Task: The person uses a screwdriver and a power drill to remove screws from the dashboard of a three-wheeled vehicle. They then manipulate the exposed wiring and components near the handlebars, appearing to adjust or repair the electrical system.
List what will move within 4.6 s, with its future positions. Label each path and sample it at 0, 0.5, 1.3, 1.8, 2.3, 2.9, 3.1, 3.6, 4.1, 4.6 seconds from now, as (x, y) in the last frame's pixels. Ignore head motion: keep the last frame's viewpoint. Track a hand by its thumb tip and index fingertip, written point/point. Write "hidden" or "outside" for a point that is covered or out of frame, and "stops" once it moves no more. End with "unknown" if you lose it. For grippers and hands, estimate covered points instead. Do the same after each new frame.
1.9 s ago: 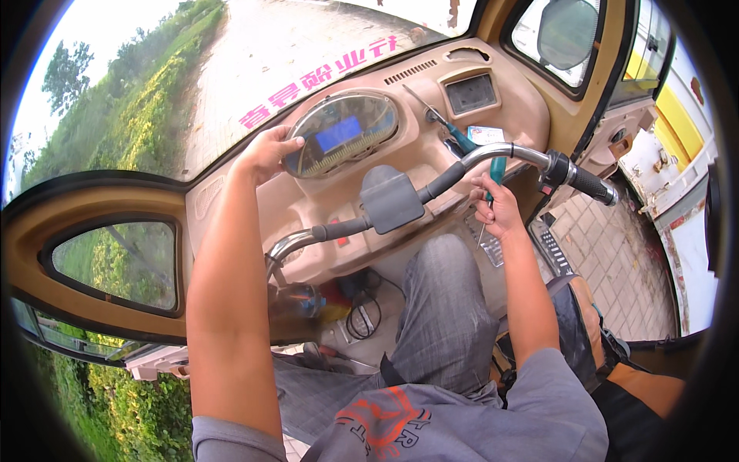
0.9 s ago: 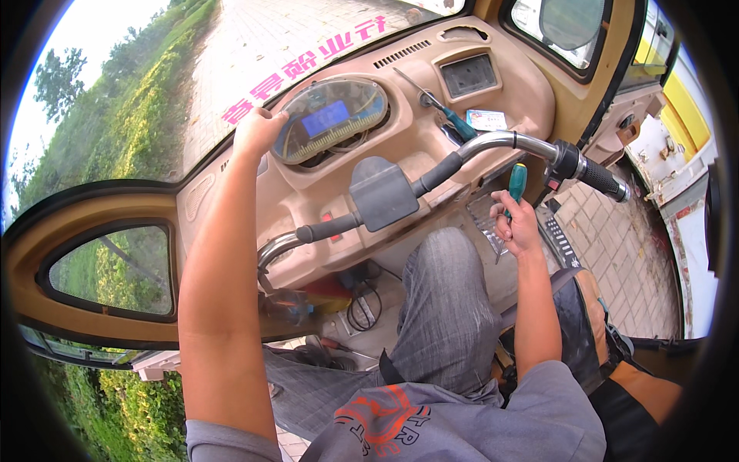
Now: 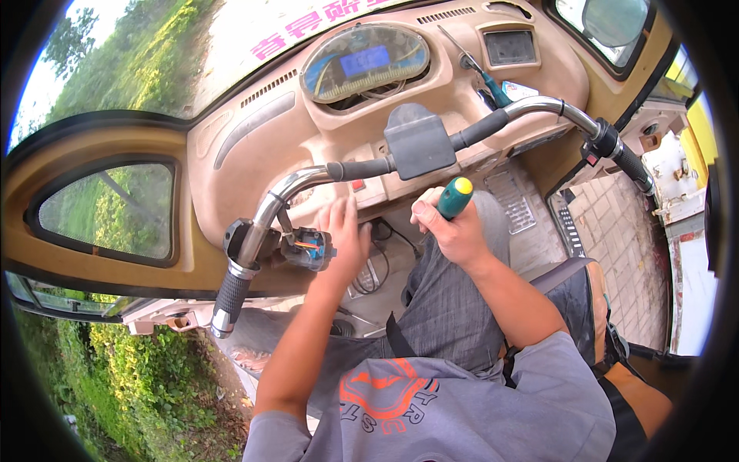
green screwdriver with yellow end cap: (448, 204) (421, 213) (528, 314) (509, 338) (520, 342) stops
left hand: (366, 229)/(353, 200) (371, 215)/(359, 187) (377, 201)/(363, 186) (379, 192)/(360, 178) (377, 190)/(355, 164) (356, 185)/(347, 177) (360, 180)/(350, 171) (349, 195)/(344, 181) (356, 191)/(349, 175) (381, 197)/(364, 180)
right hand: (414, 206)/(416, 218) (391, 227)/(404, 224) (524, 327)/(539, 321) (505, 353)/(517, 347) (539, 243)/(552, 235) (537, 208)/(543, 211) (524, 218)/(529, 220) (644, 247)/(662, 238) (607, 277)/(605, 286) (575, 292)/(592, 276)

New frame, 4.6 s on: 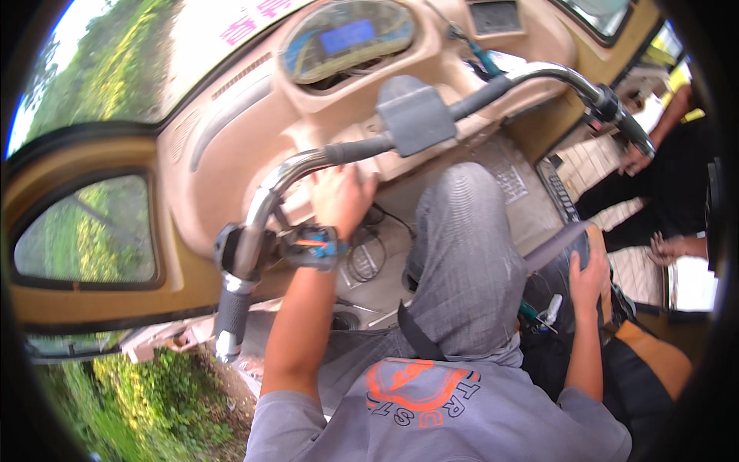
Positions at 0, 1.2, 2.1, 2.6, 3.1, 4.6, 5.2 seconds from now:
left hand: (371, 179)/(351, 164) (369, 179)/(350, 154) (291, 257)/(326, 225) (303, 260)/(323, 214) (341, 238)/(337, 216) (348, 173)/(350, 151) (329, 208)/(326, 183)
right hand: (578, 255)/(593, 238) (345, 273)/(341, 199) (355, 264)/(328, 236) (375, 209)/(365, 183) (367, 203)/(364, 190) (364, 201)/(359, 185) (354, 193)/(350, 181)

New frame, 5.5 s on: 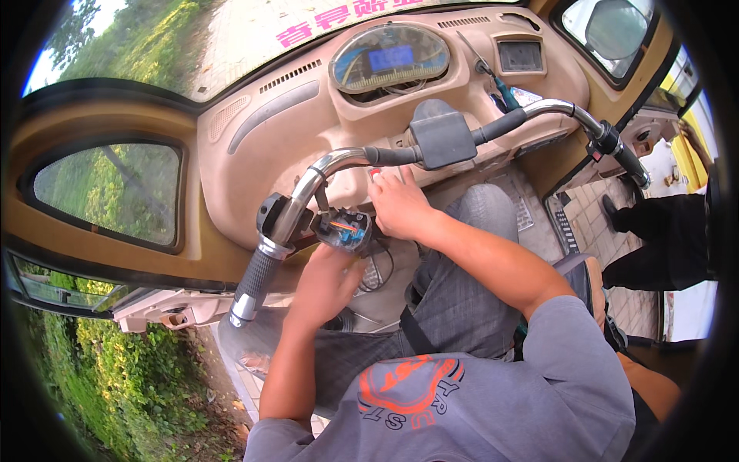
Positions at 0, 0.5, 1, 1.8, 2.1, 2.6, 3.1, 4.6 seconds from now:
left hand: (361, 267)/(361, 252) (371, 254)/(302, 220) (378, 242)/(313, 214) (376, 239)/(335, 227) (376, 243)/(331, 229) (377, 241)/(339, 227) (371, 263)/(346, 241) (369, 176)/(360, 165)
right hand: (382, 205)/(376, 189) (375, 199)/(373, 188) (372, 192)/(371, 181) (366, 178)/(360, 168) (370, 185)/(365, 165) (381, 200)/(373, 172) (373, 194)/(372, 176) (469, 190)/(466, 183)

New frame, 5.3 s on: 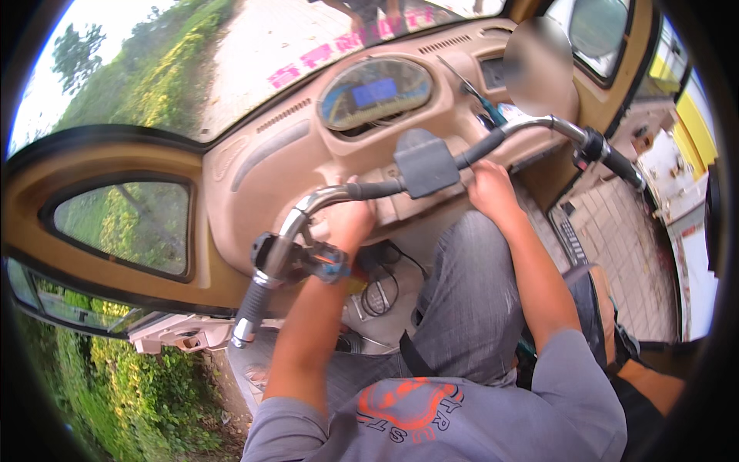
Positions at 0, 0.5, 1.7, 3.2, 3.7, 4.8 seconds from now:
long screwdriver with blue handle: (477, 96) (477, 96) (477, 96) (513, 92) (458, 259) (419, 250)
left hand: (371, 198)/(357, 180) (375, 199)/(368, 192) (370, 192)/(352, 178) (364, 207)/(365, 199) (393, 234)/(400, 240) (398, 219)/(408, 220)
right hand: (478, 182)/(471, 167) (475, 183)/(471, 173) (479, 178)/(474, 163) (518, 119)/(525, 109) (490, 283)/(485, 250) (431, 272)/(433, 249)

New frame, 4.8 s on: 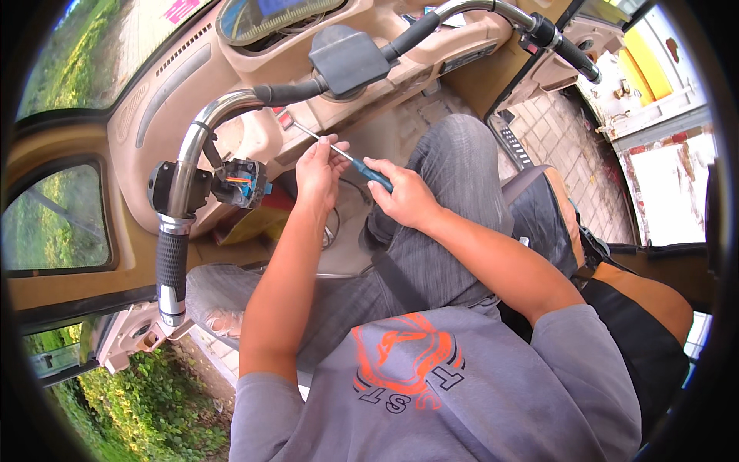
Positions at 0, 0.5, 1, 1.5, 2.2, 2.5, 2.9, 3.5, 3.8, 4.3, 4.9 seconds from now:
long screwdriver with blue handle: (352, 161) (337, 170) (349, 161) (351, 134) (335, 162) (308, 184) (304, 200) (366, 181) (357, 185) (329, 169) (314, 171)
small red dashboard switch: (285, 119) (285, 119) (285, 119) (283, 121) (280, 124) (286, 117) (278, 121) (280, 117) (262, 121) (256, 124) (255, 126)
left hand: (322, 136)/(334, 136) (313, 140)/(321, 137) (304, 134)/(305, 143) (288, 132)/(282, 114) (267, 118)/(273, 111) (270, 114)/(277, 109) (263, 122)/(271, 114) (284, 130)/(274, 112) (261, 134)/(251, 125) (251, 138)/(247, 133) (257, 137)/(251, 135)
right hand: (370, 186)/(368, 160) (356, 196)/(356, 172) (359, 188)/(360, 160) (369, 155)/(358, 133) (350, 182)/(352, 164) (312, 209)/(318, 203) (307, 219)/(309, 224) (365, 209)/(362, 219) (361, 213)/(362, 222) (339, 194)/(337, 177) (320, 194)/(316, 184)

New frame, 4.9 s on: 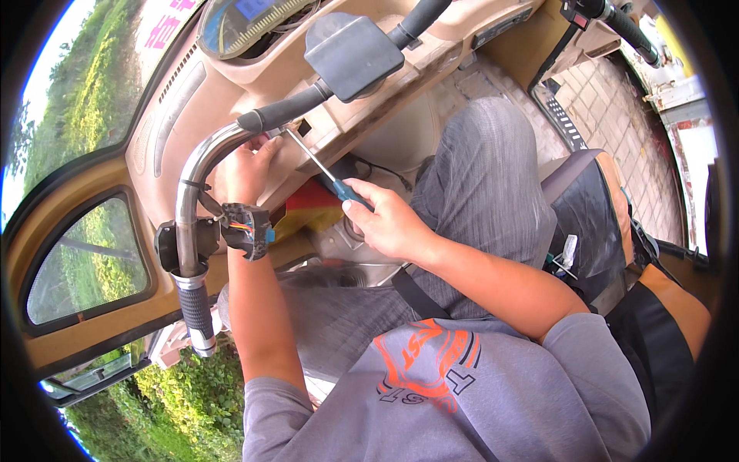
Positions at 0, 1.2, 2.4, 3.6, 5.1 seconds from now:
long screwdriver with blue handle: (335, 180) (334, 168) (347, 168) stops
small red dashboard switch: (268, 136) (278, 134) hidden (294, 132) (263, 145)
left hand: (276, 142)/(269, 141) (289, 140)/(274, 144) (294, 144)/(287, 130) (295, 138)/(288, 125) (290, 231)/(263, 220)
right hand: (345, 204)/(342, 189) (347, 194)/(341, 181) (357, 191)/(352, 171) stops

